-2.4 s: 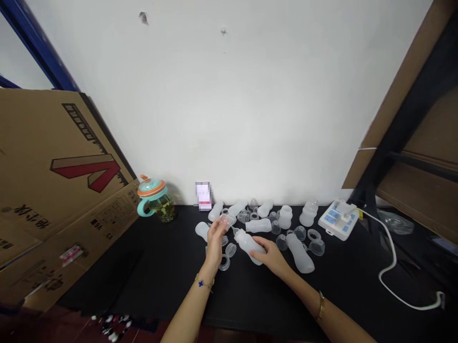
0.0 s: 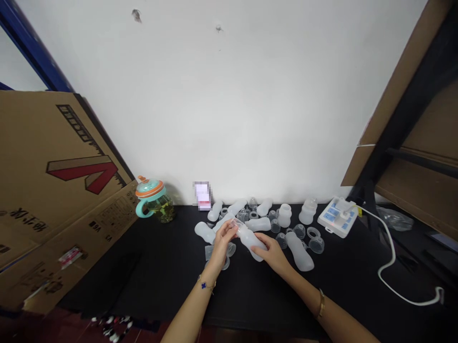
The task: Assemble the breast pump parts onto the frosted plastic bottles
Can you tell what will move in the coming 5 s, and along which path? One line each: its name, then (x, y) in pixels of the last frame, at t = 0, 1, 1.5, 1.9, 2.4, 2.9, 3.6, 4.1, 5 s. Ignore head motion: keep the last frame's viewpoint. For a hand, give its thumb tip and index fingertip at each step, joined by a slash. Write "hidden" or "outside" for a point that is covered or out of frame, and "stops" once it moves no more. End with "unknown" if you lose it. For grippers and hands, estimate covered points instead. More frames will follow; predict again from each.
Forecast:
left hand: (238, 225)/(239, 221) (237, 226)/(234, 217) (243, 232)/(235, 216) (243, 232)/(235, 216) (243, 232)/(235, 216) (239, 235)/(235, 216) stops
right hand: (252, 247)/(248, 238) (252, 247)/(248, 238) (253, 243)/(249, 237) (253, 243)/(248, 237) (253, 243)/(249, 238) (259, 237)/(250, 233) (258, 239)/(250, 237) stops

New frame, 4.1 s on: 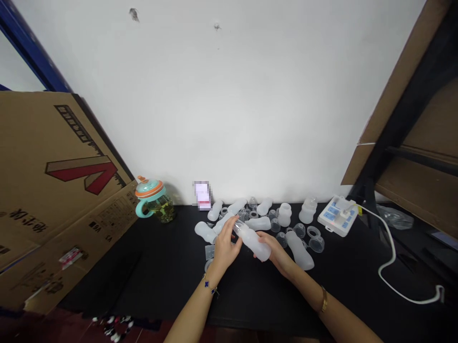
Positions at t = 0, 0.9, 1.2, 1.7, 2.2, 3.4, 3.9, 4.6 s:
right hand: (257, 238)/(249, 236) (255, 237)/(248, 237) (253, 241)/(253, 228) (252, 246)/(251, 232) (251, 247)/(251, 233) (252, 247)/(250, 233) (259, 232)/(251, 232) (257, 236)/(250, 237)

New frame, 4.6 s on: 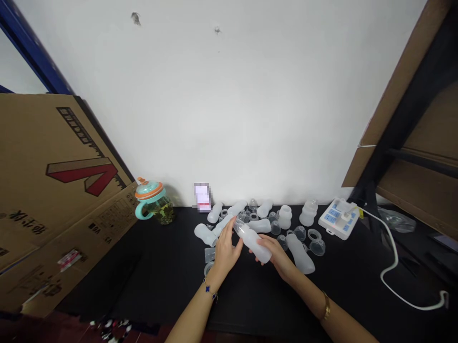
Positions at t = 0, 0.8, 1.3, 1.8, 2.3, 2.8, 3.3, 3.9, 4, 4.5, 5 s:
right hand: (257, 239)/(250, 239) (256, 240)/(249, 239) (256, 247)/(255, 233) (256, 248)/(253, 233) (255, 249)/(252, 234) (254, 246)/(253, 234) (253, 245)/(252, 234) (252, 246)/(251, 235) (252, 246)/(251, 235) (253, 244)/(251, 234) (252, 249)/(250, 235)

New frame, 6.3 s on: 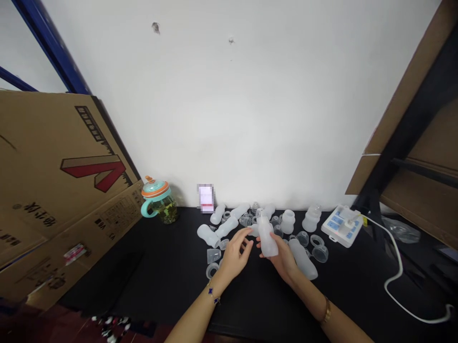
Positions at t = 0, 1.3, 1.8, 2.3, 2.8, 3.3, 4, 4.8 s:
frosted plastic baby bottle: (267, 238) (270, 238) (270, 238) (276, 235) (326, 216) (333, 222) (326, 225) (325, 228)
clear dome bottle cap: (262, 217) (268, 219) (268, 219) (274, 216) (335, 199) (340, 210) (332, 216) (330, 218)
left hand: (251, 241)/(254, 231) (265, 260)/(268, 239) (265, 261)/(268, 240) (264, 258)/(265, 237) (261, 254)/(262, 235) (259, 252)/(260, 234) stops
right hand: (272, 231)/(259, 232) (274, 229)/(264, 230) (275, 228)/(265, 229) (276, 228)/(271, 225) (322, 212)/(333, 207) (328, 217)/(343, 213) (323, 224)/(332, 217) unknown

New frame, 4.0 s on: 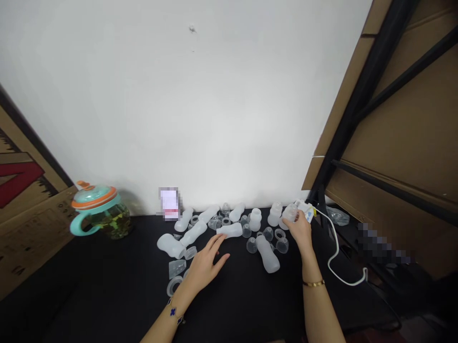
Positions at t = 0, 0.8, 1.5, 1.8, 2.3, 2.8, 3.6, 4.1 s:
left hand: (226, 253)/(228, 235) (226, 255)/(229, 237) (227, 256)/(230, 239) (227, 257)/(230, 242) (227, 258)/(230, 243) (227, 255)/(230, 244) (225, 261)/(226, 267) (225, 260)/(226, 266)

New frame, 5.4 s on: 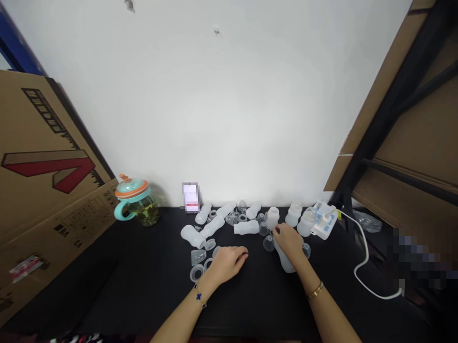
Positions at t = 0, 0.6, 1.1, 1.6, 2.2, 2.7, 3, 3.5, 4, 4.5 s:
translucent screw collar ring: (273, 232) (271, 230) (250, 235) (243, 235) (243, 235) (243, 236) (243, 236) (244, 240) (247, 236) (247, 236)
left hand: (246, 254)/(249, 254) (246, 254)/(248, 254) (242, 243)/(244, 238) (240, 239)/(241, 236) (240, 239)/(240, 238) (239, 238)/(240, 237) (238, 238)/(240, 239) (238, 242)/(244, 243) (216, 235)/(212, 231) (218, 238)/(219, 232)
right hand: (276, 228)/(276, 233) (273, 228)/(272, 231) (254, 232)/(253, 234) (248, 239)/(247, 237) (247, 237)/(247, 237) (246, 238)/(245, 239) (247, 238)/(246, 240) (246, 238)/(245, 236) (249, 235)/(248, 235) (249, 235)/(248, 235)

